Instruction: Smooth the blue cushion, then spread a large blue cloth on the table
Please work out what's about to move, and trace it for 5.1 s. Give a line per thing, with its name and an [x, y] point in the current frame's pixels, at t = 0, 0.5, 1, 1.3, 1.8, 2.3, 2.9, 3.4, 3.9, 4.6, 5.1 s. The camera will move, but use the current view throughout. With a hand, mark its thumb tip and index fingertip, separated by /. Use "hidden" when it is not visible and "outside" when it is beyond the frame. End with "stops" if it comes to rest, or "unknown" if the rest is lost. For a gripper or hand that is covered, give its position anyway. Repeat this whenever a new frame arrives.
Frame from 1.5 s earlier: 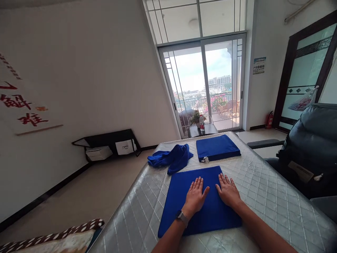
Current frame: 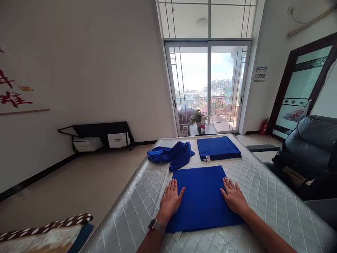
left hand: [185, 189]/[176, 181] [231, 194]/[228, 181] [194, 194]/[187, 184] [186, 196]/[177, 187] [186, 197]/[177, 187] [192, 195]/[185, 185] [225, 203]/[219, 189] [183, 211]/[176, 198] [184, 213]/[176, 198] [240, 217]/[236, 198] [195, 219]/[187, 203]
right hand: [221, 190]/[223, 180] [225, 193]/[223, 181] [222, 190]/[224, 180] [221, 190]/[223, 179] [222, 196]/[223, 184] [224, 199]/[225, 186] [225, 200]/[225, 187] [224, 199]/[225, 187] [226, 208]/[228, 194] [231, 216]/[227, 200] [230, 213]/[229, 198]

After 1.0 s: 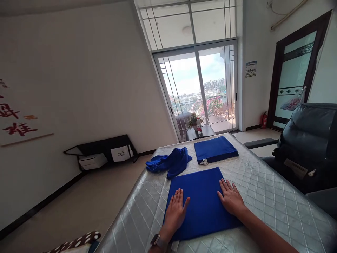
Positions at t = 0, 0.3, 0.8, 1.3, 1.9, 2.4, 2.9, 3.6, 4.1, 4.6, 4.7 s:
left hand: [190, 200]/[184, 191] [183, 203]/[174, 194] [181, 204]/[173, 195] [188, 201]/[181, 191] [220, 206]/[215, 192] [179, 219]/[173, 206] [180, 220]/[173, 206] [235, 218]/[231, 200] [191, 225]/[183, 209] [186, 230]/[176, 213] [186, 231]/[176, 213]
right hand: [218, 192]/[220, 181] [218, 192]/[220, 181] [218, 198]/[220, 186] [219, 201]/[221, 188] [221, 202]/[222, 188] [220, 202]/[222, 188] [221, 211]/[224, 195] [228, 218]/[224, 202] [226, 215]/[226, 200] [225, 216]/[225, 200] unknown

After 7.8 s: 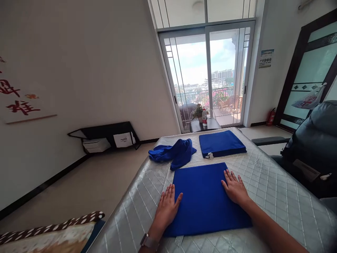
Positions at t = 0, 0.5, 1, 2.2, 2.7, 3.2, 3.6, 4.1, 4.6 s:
left hand: [181, 197]/[176, 186] [214, 198]/[209, 183] [223, 183]/[216, 173] [187, 183]/[179, 176] [187, 184]/[180, 176] [191, 179]/[181, 174] [229, 171]/[225, 166] [213, 172]/[208, 166] [186, 175]/[179, 170]
right hand: [223, 182]/[225, 172] [224, 182]/[226, 172] [225, 182]/[226, 172] [222, 175]/[223, 166] [220, 172]/[221, 164] [221, 173]/[223, 164] [225, 175]/[222, 166] [221, 172]/[223, 164] [221, 173]/[222, 164]

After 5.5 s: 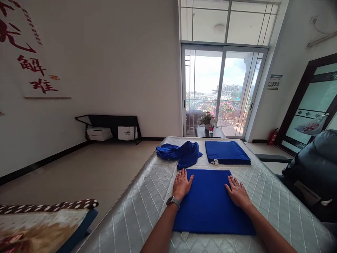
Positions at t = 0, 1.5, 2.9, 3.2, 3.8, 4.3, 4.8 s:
left hand: [193, 176]/[186, 170] [203, 188]/[196, 179] [194, 189]/[186, 179] [192, 189]/[186, 179] [241, 200]/[237, 187] [198, 198]/[190, 186] [195, 199]/[187, 187]
right hand: [227, 186]/[229, 177] [228, 186]/[230, 178] [229, 198]/[232, 187] [232, 197]/[234, 187] [235, 201]/[233, 188] unknown

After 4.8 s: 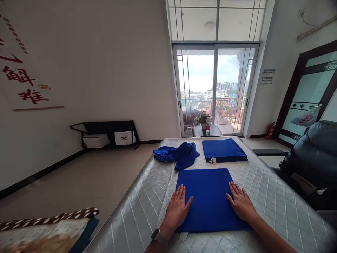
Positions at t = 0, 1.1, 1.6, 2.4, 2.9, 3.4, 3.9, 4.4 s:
left hand: [192, 199]/[185, 188] [191, 200]/[184, 188] [236, 210]/[232, 194] [194, 209]/[187, 194] [191, 211]/[182, 197] [191, 211]/[182, 197] [227, 220]/[222, 199] [227, 227]/[223, 204]
right hand: [227, 196]/[229, 184] [230, 201]/[232, 189] [233, 204]/[232, 191] [231, 202]/[232, 189] [230, 202]/[231, 189] [233, 216]/[234, 200] [236, 218]/[236, 203] [237, 218]/[235, 203]

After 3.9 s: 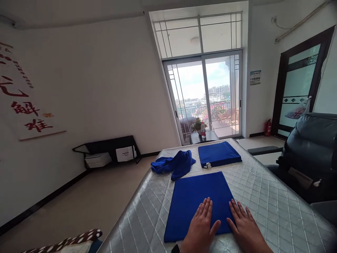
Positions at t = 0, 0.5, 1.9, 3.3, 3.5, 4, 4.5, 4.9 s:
left hand: [217, 223]/[213, 202] [218, 230]/[214, 207] [183, 232]/[176, 216] [221, 203]/[217, 191] [205, 201]/[200, 190] [183, 200]/[176, 192] [181, 202]/[176, 193] [179, 201]/[175, 192]
right hand: [228, 220]/[229, 205] [229, 220]/[228, 206] [227, 212]/[226, 198] [224, 200]/[224, 189] [223, 199]/[224, 189] [223, 200]/[223, 189] [220, 192]/[220, 184] [217, 188]/[219, 178]

